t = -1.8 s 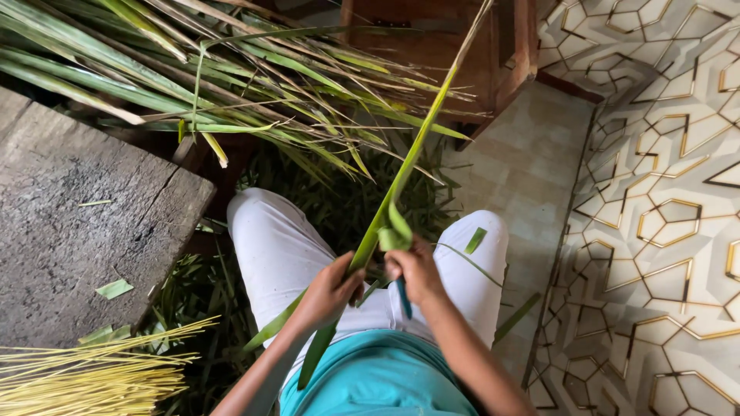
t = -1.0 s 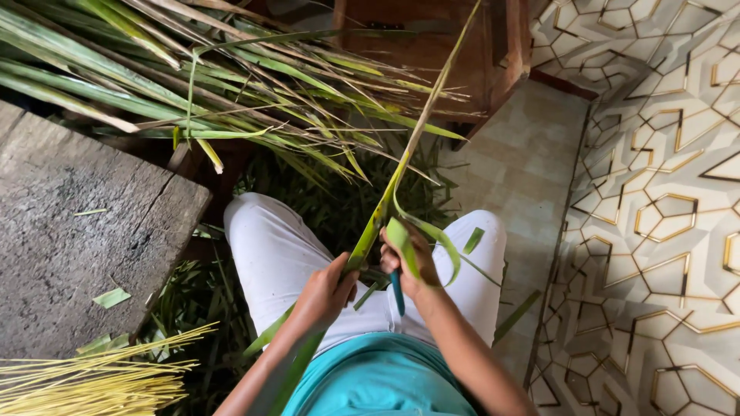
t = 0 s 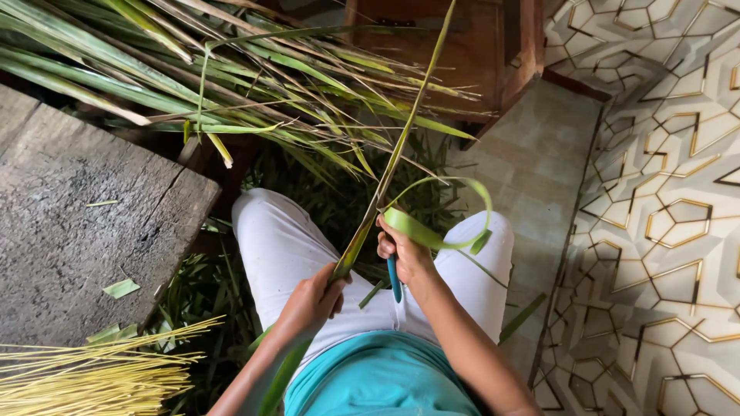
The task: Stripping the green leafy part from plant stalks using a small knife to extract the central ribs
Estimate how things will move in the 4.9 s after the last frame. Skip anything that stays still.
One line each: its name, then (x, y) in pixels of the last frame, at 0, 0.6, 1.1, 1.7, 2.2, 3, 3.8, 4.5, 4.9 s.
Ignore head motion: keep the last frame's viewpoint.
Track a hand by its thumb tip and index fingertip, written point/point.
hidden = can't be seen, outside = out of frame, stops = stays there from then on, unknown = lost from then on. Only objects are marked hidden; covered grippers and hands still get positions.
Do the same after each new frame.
small knife with blue handle: (391, 261) (403, 247) (398, 249) (403, 243) (401, 238) (459, 222) (389, 268) (390, 277) (386, 279)
long green leaf with central rib: (365, 229) (371, 235) (365, 240) (367, 235) (366, 237) (313, 233) (364, 243) (366, 248) (370, 247)
curled green leaf strip with brown edge: (437, 240) (480, 208) (491, 291) (492, 319) (499, 315) (406, 218) stops
left hand: (344, 285)/(345, 288) (347, 292)/(348, 300) (346, 279)/(349, 286) (350, 266)/(355, 271) (355, 268)/(366, 267) (302, 242)/(330, 243) (360, 248)/(367, 251) (361, 244)/(362, 262) (367, 249)/(369, 268)
right hand: (381, 214)/(379, 221) (396, 190)/(403, 206) (396, 203)/(388, 200) (401, 195)/(397, 198) (401, 189)/(396, 190) (431, 220)/(426, 211) (375, 245)/(377, 247) (369, 260)/(370, 269) (372, 261)/(374, 268)

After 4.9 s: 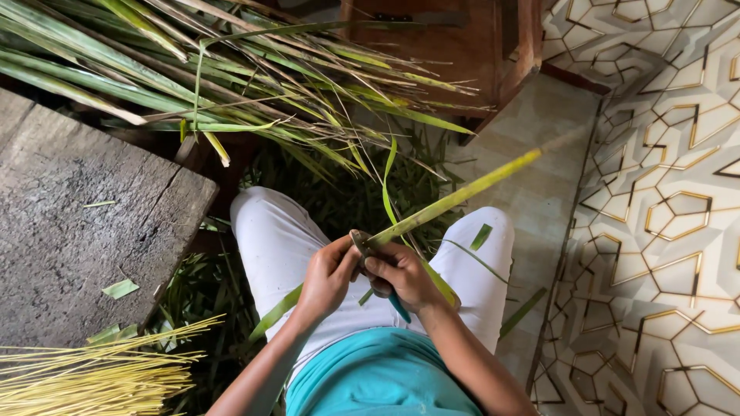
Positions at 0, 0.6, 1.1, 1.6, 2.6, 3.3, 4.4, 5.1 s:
small knife with blue handle: (382, 277) (388, 270) (398, 281) (406, 269) (449, 212) (395, 271) (390, 287) (445, 232)
long green leaf with central rib: (365, 245) (366, 246) (362, 253) (355, 272) (312, 283) (355, 251) (345, 258) (332, 272)
left hand: (362, 247)/(365, 266) (365, 251)/(365, 270) (357, 257)/(361, 273) (355, 275)/(359, 291) (302, 285)/(312, 298) (365, 265)/(358, 253) (344, 267)/(352, 285) (328, 279)/(342, 295)
right hand: (367, 259)/(370, 266) (374, 251)/(376, 263) (379, 247)/(371, 236) (397, 233)/(388, 210) (445, 189)/(446, 166) (382, 248)/(375, 225) (375, 272)/(362, 242) (442, 202)/(437, 178)

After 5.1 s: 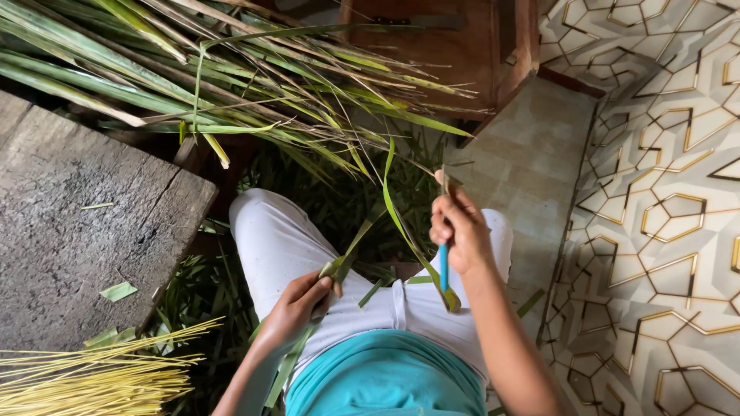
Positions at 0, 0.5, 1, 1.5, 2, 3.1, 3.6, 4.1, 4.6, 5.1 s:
small knife with blue handle: (444, 231) (395, 275) (456, 219) (392, 279) (434, 240) (460, 215) (412, 279) (407, 285) (408, 280) (420, 253)
long green leaf with central rib: (332, 272) (345, 260) (334, 273) (348, 264) (332, 276) (342, 272) (386, 240) (381, 243) (390, 250) (376, 256)
left hand: (328, 279)/(341, 294) (339, 276)/(344, 247) (327, 288)/(331, 271) (342, 270)/(348, 284) (321, 286)/(328, 301) (339, 292)/(342, 260) (385, 265)/(376, 227) (371, 256)/(373, 254) (374, 251)/(378, 268) (369, 254)/(369, 270)
right hand: (441, 201)/(437, 177) (382, 250)/(370, 224) (454, 188)/(457, 180) (379, 262)/(371, 237) (430, 210)/(419, 188) (454, 187)/(454, 163) (404, 243)/(396, 216) (390, 257)/(389, 264) (389, 261)/(387, 269) (411, 227)/(400, 212)

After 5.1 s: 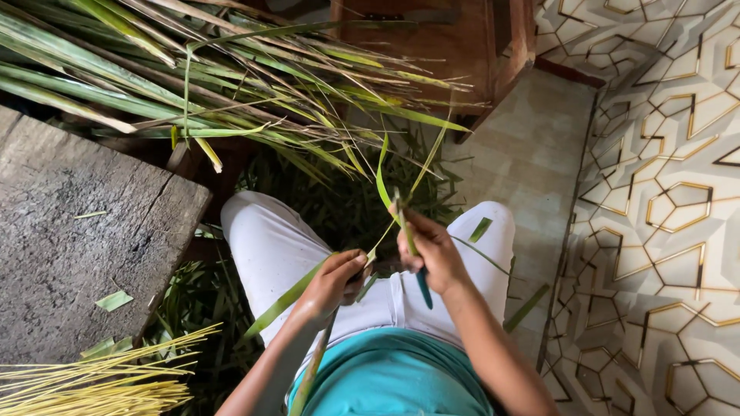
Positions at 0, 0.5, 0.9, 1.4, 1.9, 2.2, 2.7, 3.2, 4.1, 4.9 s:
small knife with blue handle: (414, 254) (418, 263) (398, 279) (446, 229) (431, 243) (393, 286) (411, 280) (391, 286) (406, 262) (408, 275)
long green leaf with central rib: (369, 258) (352, 254) (367, 249) (354, 267) (350, 267) (367, 256) (370, 251) (379, 248) (366, 247) (374, 245)
left hand: (362, 257)/(363, 273) (347, 252)/(349, 266) (371, 258)/(373, 274) (353, 275)/(361, 292) (353, 278)/(363, 269) (366, 269)/(368, 248) (356, 262)/(365, 268) (366, 255)/(364, 271) (349, 271)/(352, 267) (350, 272)/(357, 238)
right hand: (404, 228)/(392, 213) (402, 233)/(399, 201) (384, 253)/(373, 236) (441, 196)/(434, 172) (424, 214)/(414, 192) (381, 264)/(371, 234) (402, 246)/(387, 218) (375, 268)/(373, 268) (391, 240)/(382, 218) (394, 247)/(384, 223)

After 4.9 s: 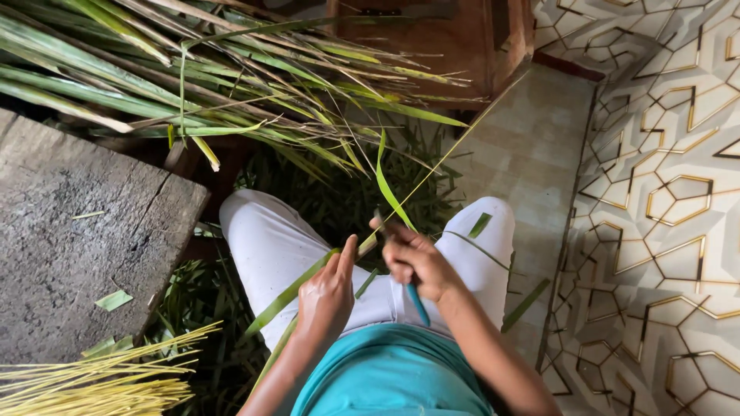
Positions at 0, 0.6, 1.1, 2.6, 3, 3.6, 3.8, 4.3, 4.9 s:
small knife with blue handle: (404, 273) (403, 278) (408, 281) (400, 289) (430, 246) (425, 263) (415, 276) (421, 270) (417, 280)
long green leaf with central rib: (369, 244) (363, 252) (363, 249) (374, 243) (372, 256) (368, 253) (372, 252) (370, 260) (376, 234)
left hand: (345, 272)/(352, 237) (360, 270)/(365, 281) (353, 270)/(360, 255) (362, 250)/(367, 269) (360, 265)/(365, 284) (352, 263)/(363, 269) (357, 261)/(367, 267) (358, 262)/(369, 270) (357, 266)/(361, 268)
right hand: (389, 245)/(378, 221) (389, 251)/(378, 226) (396, 241)/(386, 213) (380, 262)/(372, 247) (423, 218)/(416, 190) (410, 230)/(397, 207) (399, 244)/(386, 215) (405, 240)/(396, 212) (397, 246)/(383, 223)

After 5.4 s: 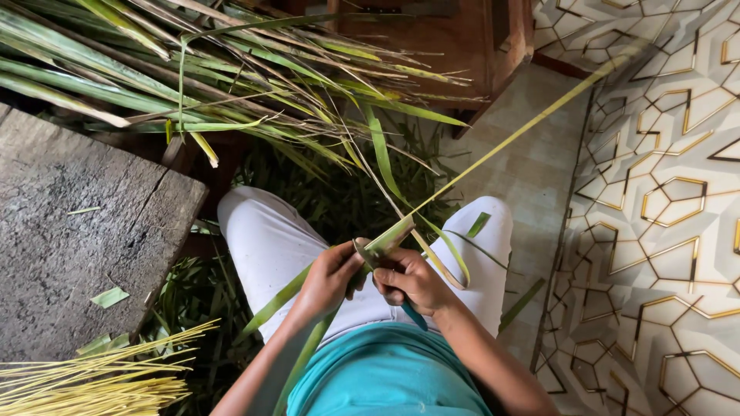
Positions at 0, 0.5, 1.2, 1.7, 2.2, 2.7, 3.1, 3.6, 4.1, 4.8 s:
small knife with blue handle: (391, 287) (403, 275) (392, 281) (426, 252) (402, 281) (397, 279) (414, 281) (390, 287) (390, 280) (394, 257)
long green leaf with central rib: (387, 239) (373, 245) (368, 239) (365, 252) (371, 243) (370, 242) (373, 234) (385, 240) (384, 238) (374, 238)
left hand: (363, 254)/(366, 268) (359, 254)/(365, 267) (354, 249)/(362, 260) (358, 271)/(359, 282) (359, 264)/(367, 271) (370, 273)/(361, 251) (354, 260)/(359, 262) (358, 256)/(362, 267) (356, 255)/(360, 271) (351, 262)/(357, 274)
right hand: (374, 268)/(376, 268) (390, 247)/(388, 237) (377, 264)/(369, 231) (413, 221)/(404, 194) (385, 259)/(374, 239) (385, 256)/(375, 235) (402, 251)/(390, 233) (374, 269)/(378, 277) (377, 264)/(378, 263) (383, 250)/(373, 237)

